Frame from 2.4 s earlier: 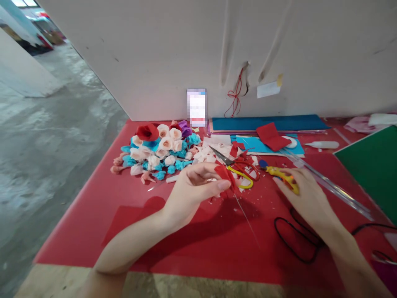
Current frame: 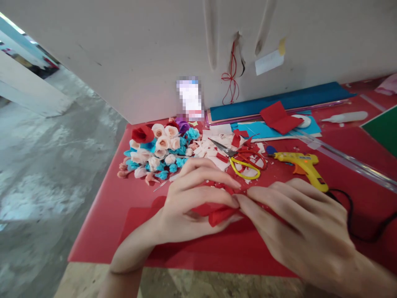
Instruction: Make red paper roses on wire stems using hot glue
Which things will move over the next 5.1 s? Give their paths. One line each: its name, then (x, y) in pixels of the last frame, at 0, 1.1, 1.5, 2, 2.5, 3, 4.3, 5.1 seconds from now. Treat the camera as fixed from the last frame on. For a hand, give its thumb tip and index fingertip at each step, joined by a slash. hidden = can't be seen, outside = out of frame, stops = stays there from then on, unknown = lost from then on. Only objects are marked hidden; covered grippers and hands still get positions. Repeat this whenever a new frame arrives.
red paper rosebud: (221, 215) (225, 207) (225, 203) (225, 200) (229, 190) (243, 162) (231, 187) (234, 201)
left hand: (237, 213)/(237, 205) (231, 206)/(232, 206) (231, 202)/(232, 191) (233, 204)/(229, 193) (220, 195)/(215, 193) (214, 194)/(211, 192) (237, 189)/(241, 183) (235, 192)/(239, 192)
right hand: (256, 209)/(236, 204) (258, 203)/(240, 197) (253, 203)/(242, 198) (255, 202)/(244, 196) (255, 198)/(243, 190) (263, 175)/(255, 173) (234, 190)/(231, 202) (235, 187)/(227, 197)

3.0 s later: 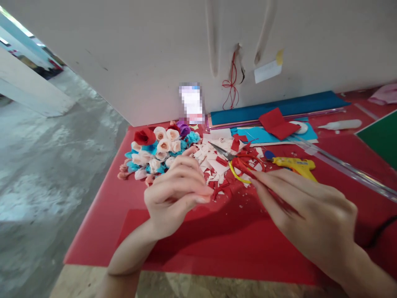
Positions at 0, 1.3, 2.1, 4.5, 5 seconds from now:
red paper rosebud: (242, 166) (231, 190) (233, 203) (216, 168) (231, 175)
left hand: (215, 195)/(211, 193) (235, 191)/(240, 185) (234, 194)/(238, 194) (225, 184)/(220, 176) (227, 182)/(228, 180)
right hand: (260, 178)/(253, 176) (233, 192)/(230, 204) (234, 189)/(227, 199) unknown

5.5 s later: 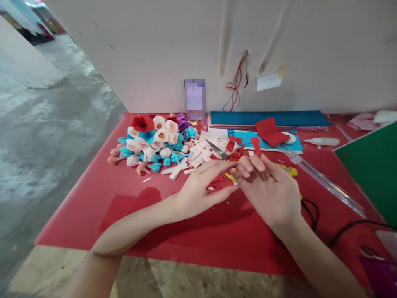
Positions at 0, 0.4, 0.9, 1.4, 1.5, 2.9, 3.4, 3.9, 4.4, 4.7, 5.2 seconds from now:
red paper rosebud: (256, 147) (249, 163) (253, 169) (255, 167) (252, 166) hidden hidden (223, 176) (267, 175) (257, 192) (238, 195)
red paper petal: hidden hidden hidden hidden hidden hidden hidden (211, 180) (244, 161) (237, 171) (238, 182)
left hand: (235, 187)/(240, 166) (244, 204)/(244, 174) (225, 188)/(237, 186) (219, 183)/(236, 168) (216, 178)/(236, 175) (190, 204)/(192, 204) (189, 200)/(191, 202) (218, 181)/(222, 182) (231, 168)/(252, 157) (234, 175)/(255, 167) (234, 183)/(252, 184)
right hand: (260, 154)/(263, 175) (252, 169)/(258, 198) (252, 177)/(259, 209) (251, 176)/(254, 202) (250, 175)/(251, 200) (212, 245)/(207, 242) (211, 242)/(208, 242) (227, 188)/(224, 200) (251, 178)/(242, 177) (244, 183)/(234, 182) (237, 179)/(235, 191)

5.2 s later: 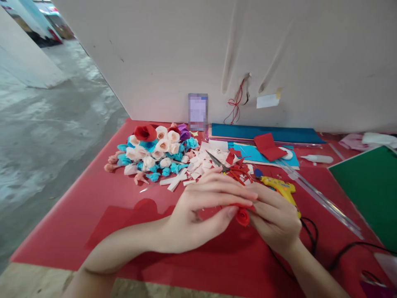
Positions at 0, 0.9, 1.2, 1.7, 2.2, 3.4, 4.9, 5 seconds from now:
red paper rosebud: (243, 217) (239, 199) (244, 197) stops
red paper petal: (243, 204) (246, 198) (251, 197) stops
left hand: (241, 207)/(258, 209) (246, 212)/(258, 196) (248, 213)/(252, 200) (244, 205)/(252, 201) (243, 206)/(252, 204) (235, 197)/(240, 203) (241, 203)/(239, 202) (243, 203)/(238, 202)
right hand: (242, 200)/(239, 212) (243, 200)/(235, 208) (238, 201)/(238, 208) (239, 201)/(238, 210) (237, 201)/(238, 209) (240, 203)/(245, 214) (246, 201)/(244, 204) (245, 201)/(244, 204)

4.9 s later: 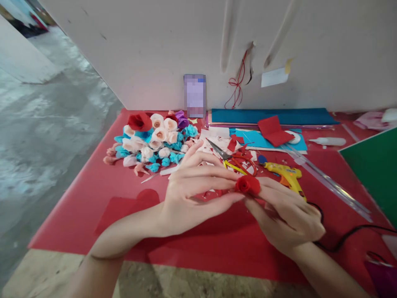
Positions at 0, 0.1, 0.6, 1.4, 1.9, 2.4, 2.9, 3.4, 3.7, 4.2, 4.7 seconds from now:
red paper rosebud: (246, 185) (246, 186) (248, 193) (251, 181) (250, 179) (247, 183) (247, 185) (249, 182) (247, 183) stops
red paper petal: (254, 185) (253, 184) (257, 191) (258, 177) (256, 175) (256, 180) (257, 182) (257, 181) (255, 179) (255, 182) (253, 182)
left hand: (242, 191)/(240, 191) (243, 192)/(239, 191) (240, 193)/(241, 195) (229, 185)/(245, 189) (241, 191)/(246, 191) (234, 182)/(245, 191) (232, 182)/(243, 191) (233, 183)/(241, 190) (243, 196)/(242, 189) (243, 198)/(244, 195) (232, 183)/(244, 193)
right hand: (247, 189)/(245, 193) (246, 189)/(245, 193) (239, 198)/(238, 203) (235, 192)/(237, 193) (234, 194)/(234, 192) (234, 189)/(238, 193) (237, 188)/(241, 195) (233, 191)/(240, 196) (231, 195)/(237, 198) (231, 200)/(234, 198) (237, 201)/(238, 207)

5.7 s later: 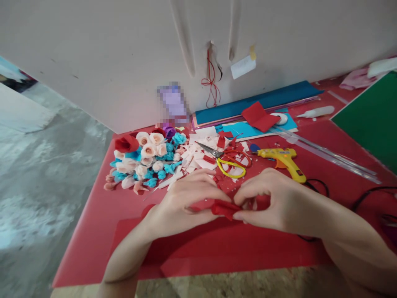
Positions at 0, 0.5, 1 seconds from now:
red paper rosebud: (225, 210) (233, 204) (231, 207)
red paper petal: (230, 206) (228, 192) (229, 196)
right hand: (233, 214)/(237, 219) (238, 208)/(234, 215) (234, 208)/(237, 210)

